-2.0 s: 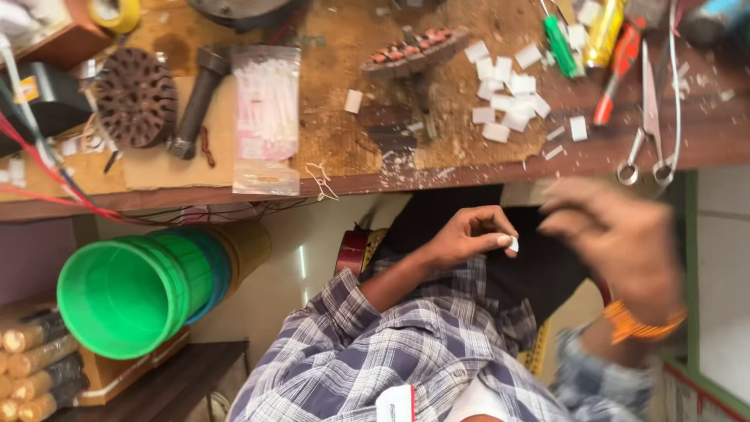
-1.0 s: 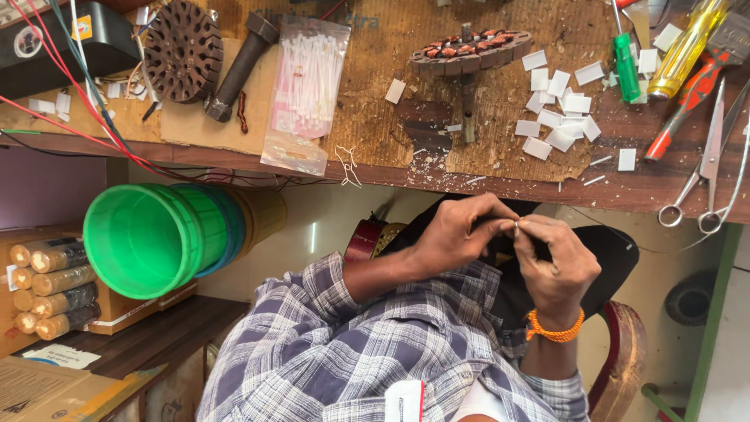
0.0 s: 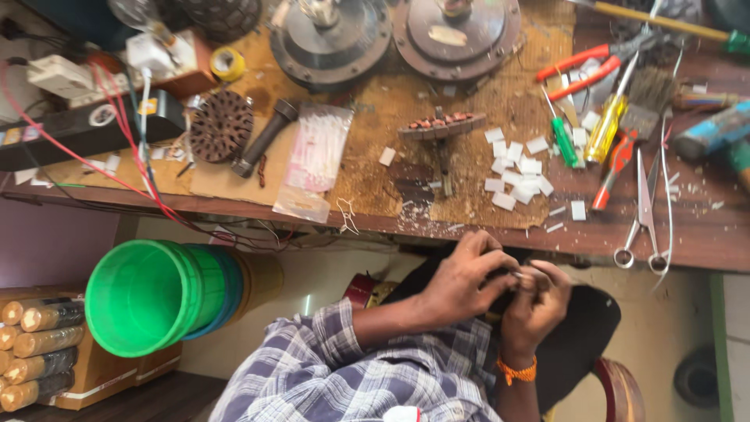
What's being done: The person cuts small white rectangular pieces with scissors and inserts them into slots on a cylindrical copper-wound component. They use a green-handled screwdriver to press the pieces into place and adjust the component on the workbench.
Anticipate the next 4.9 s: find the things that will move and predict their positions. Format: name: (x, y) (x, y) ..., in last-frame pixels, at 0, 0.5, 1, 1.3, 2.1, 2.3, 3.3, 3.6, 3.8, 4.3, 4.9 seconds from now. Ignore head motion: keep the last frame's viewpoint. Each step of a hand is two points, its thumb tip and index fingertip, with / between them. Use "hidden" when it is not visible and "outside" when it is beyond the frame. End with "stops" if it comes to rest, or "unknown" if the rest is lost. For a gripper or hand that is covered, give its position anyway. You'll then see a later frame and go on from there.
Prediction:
copper-wound stator with shaft: (442, 125) (442, 125) (442, 125) (442, 125) (442, 125) (442, 125) (466, 156) (470, 184) (465, 183) (486, 200) (478, 207)
small white folded piece: (517, 274) (495, 259) (490, 256) (484, 258) (482, 303) (477, 319) (623, 350) (601, 341) (552, 286) (516, 264) (480, 241)
left hand: (509, 283)/(511, 268) (491, 260)/(491, 251) (483, 258)/(481, 251) (478, 260)/(476, 253) (474, 312)/(484, 294) (466, 323)/(472, 311) (452, 170)/(464, 140) (459, 195)/(483, 168) (463, 194)/(474, 146) (484, 212)/(470, 156) (473, 221)/(484, 200)
right hand: (530, 271)/(528, 268) (494, 258)/(500, 257) (492, 263)/(497, 252) (488, 256)/(487, 251) (489, 299)/(492, 297) (482, 317)/(486, 315) (622, 358)/(620, 347) (600, 344)/(602, 330) (551, 286)/(565, 272) (491, 233)/(494, 237) (483, 236)/(493, 235)

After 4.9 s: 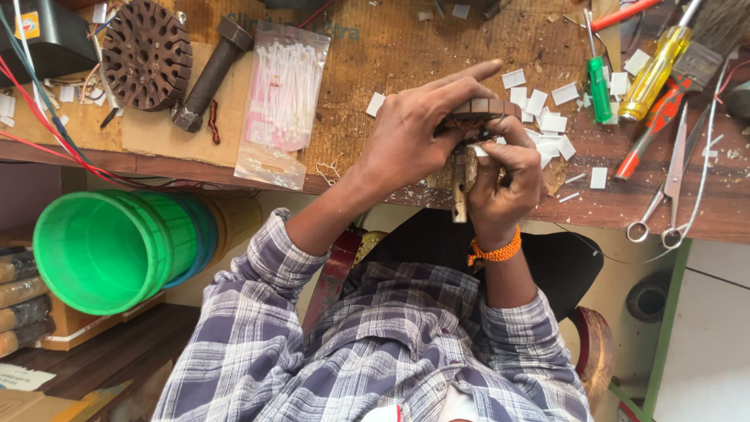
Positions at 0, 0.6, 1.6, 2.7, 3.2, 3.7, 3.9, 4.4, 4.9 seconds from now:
copper-wound stator with shaft: (478, 111) (469, 109) (441, 116) (474, 115) (495, 119) (514, 126) (516, 122) (514, 116) (488, 158)
small white folded piece: (478, 151) (456, 153) (432, 162) (486, 132) (501, 129) (512, 136) (514, 131) hidden hidden
left hand: (472, 127)/(489, 101) (468, 115)/(482, 91) (441, 140)/(461, 104) (462, 133)/(474, 99) (482, 133)/(492, 106) (499, 141)/(495, 122) (501, 136)/(496, 119) (503, 134)/(495, 116) (474, 177)/(505, 130)
right hand: (483, 145)/(494, 144) (464, 146)/(472, 149) (433, 154)/(445, 156) (494, 129)/(499, 126) (507, 133)/(514, 131) (522, 143)/(521, 144) (526, 141)/(521, 139) (515, 127)/(512, 128) (488, 178)/(516, 134)

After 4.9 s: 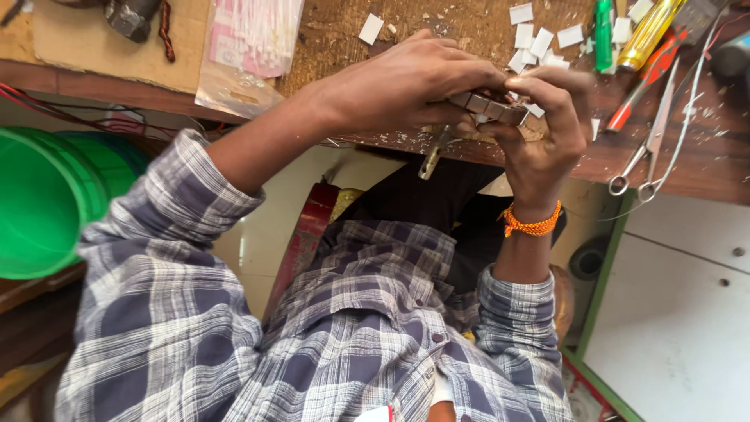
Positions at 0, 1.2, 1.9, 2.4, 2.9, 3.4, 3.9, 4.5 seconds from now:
copper-wound stator with shaft: (486, 105) (469, 113) (470, 122) (486, 69) (489, 68) (487, 82) (497, 54) (487, 47)
green-handled screwdriver: (604, 33) (604, 33) (604, 33) (604, 33) (604, 33) (604, 33) (653, 28) (668, 78)
left hand: (463, 130)/(502, 77) (461, 135)/(460, 98) (456, 153)/(460, 117) (481, 97)/(503, 12) (478, 96)/(503, 41) (491, 110)/(506, 10) (495, 67)/outside (486, 60)/(501, 13)
right hand: (486, 126)/(516, 80) (470, 123)/(488, 100) (474, 135)/(487, 123) (504, 96)/(522, 84) (497, 102)/(494, 78) (633, 68)/(634, 28) (639, 42)/(676, 21) (611, 107)/(709, 69)

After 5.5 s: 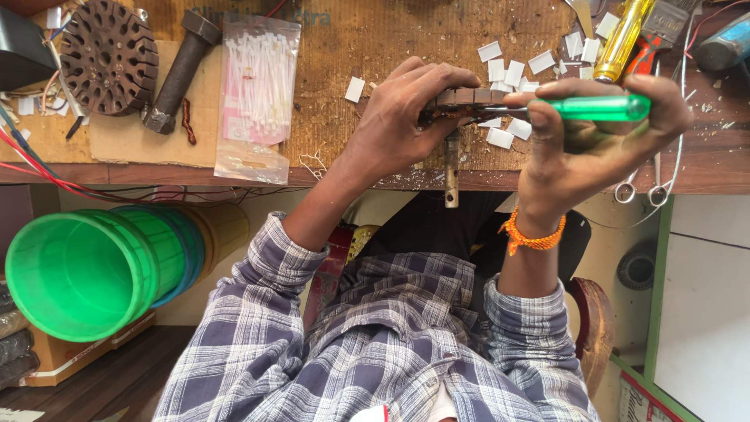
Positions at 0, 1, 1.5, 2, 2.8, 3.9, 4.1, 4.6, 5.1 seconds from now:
copper-wound stator with shaft: (469, 101) (486, 88) (501, 94) (498, 98) (466, 70) (450, 103) (437, 93) (404, 117) (404, 117)
green-handled screwdriver: (588, 109) (567, 123) (606, 92) (563, 140) hidden hidden hidden hidden hidden
small white rectangular piece: (581, 153) (581, 153) (581, 153) (581, 153) (581, 153) (581, 153) (581, 153) (598, 183) (474, 199)
left hand: (463, 123)/(473, 80) (476, 103)/(489, 69) (481, 107)/(498, 77) (468, 105)/(499, 75) (450, 83)/(463, 51) (428, 126)/(433, 89) (439, 135)/(413, 47) (485, 232)/(490, 224) (470, 210)/(465, 189)
right hand: (533, 110)/(628, 90) (540, 102)/(586, 94) (577, 77)/(625, 63) (547, 129)/(611, 96) (501, 92)/(518, 55) (501, 133)/(528, 100) (586, 152)/(593, 127) (584, 189)/(602, 192) (578, 228)/(581, 228)

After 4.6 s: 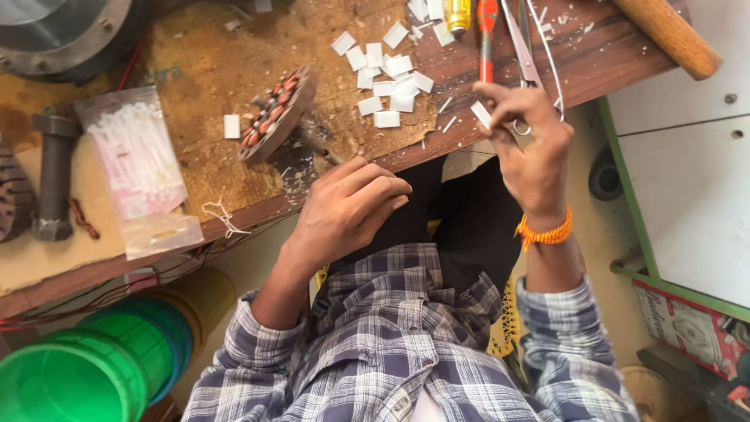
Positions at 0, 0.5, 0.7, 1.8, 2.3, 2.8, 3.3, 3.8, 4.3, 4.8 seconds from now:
copper-wound stator with shaft: (277, 114) (277, 114) (277, 114) (277, 114) (270, 96) (262, 77) stops
small white rectangular piece: (482, 114) (391, 172) hidden hidden hidden hidden hidden hidden hidden hidden
left hand: (405, 200)/(404, 191) (392, 185)/(380, 167) (405, 184)/(411, 152) (361, 278)/(351, 258) unknown
right hand: (486, 124)/(499, 120) (503, 162)/(508, 161) (454, 181)/(451, 171) (407, 217)/(405, 213) (449, 183)/(445, 186) (441, 187)/(437, 185) (446, 179)/(442, 179) (497, 175)/(494, 173) (532, 128)/(528, 131) (373, 59)/(371, 30)

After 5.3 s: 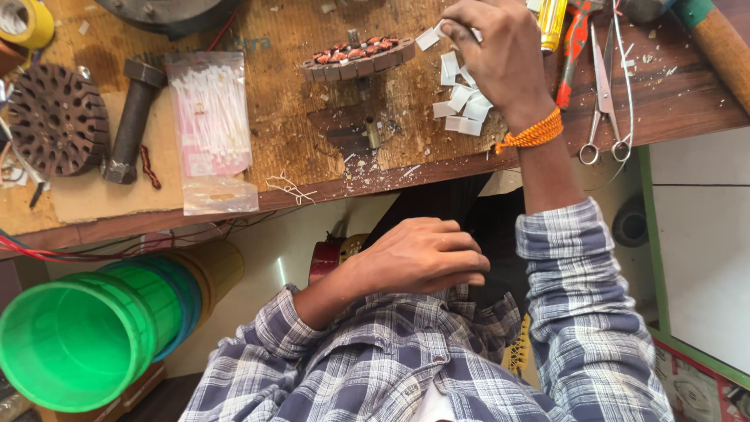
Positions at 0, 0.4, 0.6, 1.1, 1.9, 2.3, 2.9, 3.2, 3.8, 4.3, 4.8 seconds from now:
metal scissors: (605, 100) (605, 100) (605, 100) (605, 100) (605, 100) (605, 100) (591, 126) (572, 168) (498, 259) (496, 256) (492, 257)
small white rectangular piece: (443, 28) (453, 206) (442, 238) (452, 231) (463, 263) (468, 276) (479, 283) (499, 239) (503, 220) (499, 214) (491, 213)
left hand: (477, 284)/(480, 266) (452, 235)/(471, 222) (445, 245)/(444, 229) (433, 225)/(437, 220) (466, 235)/(450, 240) (468, 283)/(469, 282) (477, 283)/(485, 269) (492, 237)/(496, 230) (502, 212)/(502, 209) (499, 205)/(499, 202) (491, 203)/(490, 201)
right hand: (446, 29)/(447, 24) (460, 197)/(459, 179) (453, 228)/(445, 218) (470, 252)/(477, 240) (520, 274)/(526, 270) (575, 214)/(576, 215) (565, 175)/(622, 149) (556, 203)/(599, 164) (475, 321)/(453, 278) (473, 318)/(460, 281) (479, 311)/(462, 287)

